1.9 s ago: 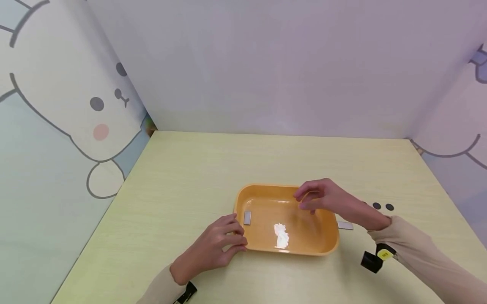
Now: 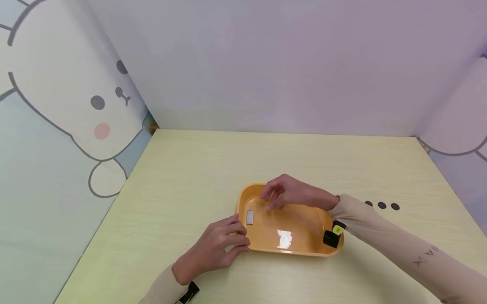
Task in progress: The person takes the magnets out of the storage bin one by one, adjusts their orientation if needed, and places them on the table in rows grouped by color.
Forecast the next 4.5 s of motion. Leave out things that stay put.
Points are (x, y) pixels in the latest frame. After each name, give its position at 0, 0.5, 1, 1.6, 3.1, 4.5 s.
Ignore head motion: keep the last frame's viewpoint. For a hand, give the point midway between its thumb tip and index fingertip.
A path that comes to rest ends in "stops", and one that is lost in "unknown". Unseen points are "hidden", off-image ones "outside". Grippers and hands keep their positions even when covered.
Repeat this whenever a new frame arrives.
silver rectangular magnet: (250, 217) (250, 217) (250, 217) (250, 219) (256, 224) (276, 216)

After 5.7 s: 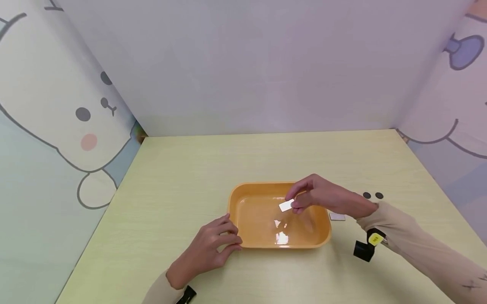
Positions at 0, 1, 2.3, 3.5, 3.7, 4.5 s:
silver rectangular magnet: (287, 205) (306, 203) (331, 206) (354, 209) (357, 209) (364, 211)
right hand: (292, 205) (313, 204) (338, 206) (364, 210) (367, 210) (376, 212)

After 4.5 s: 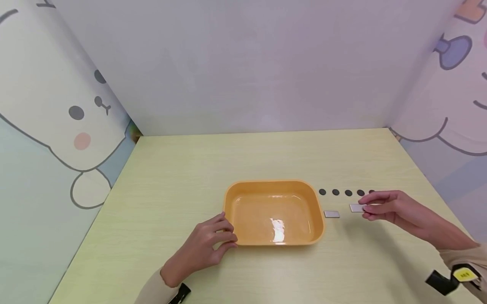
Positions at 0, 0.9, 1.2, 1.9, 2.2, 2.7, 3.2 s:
right hand: (369, 208) (375, 209) (375, 211) (372, 213) (369, 214) (367, 216) (366, 219)

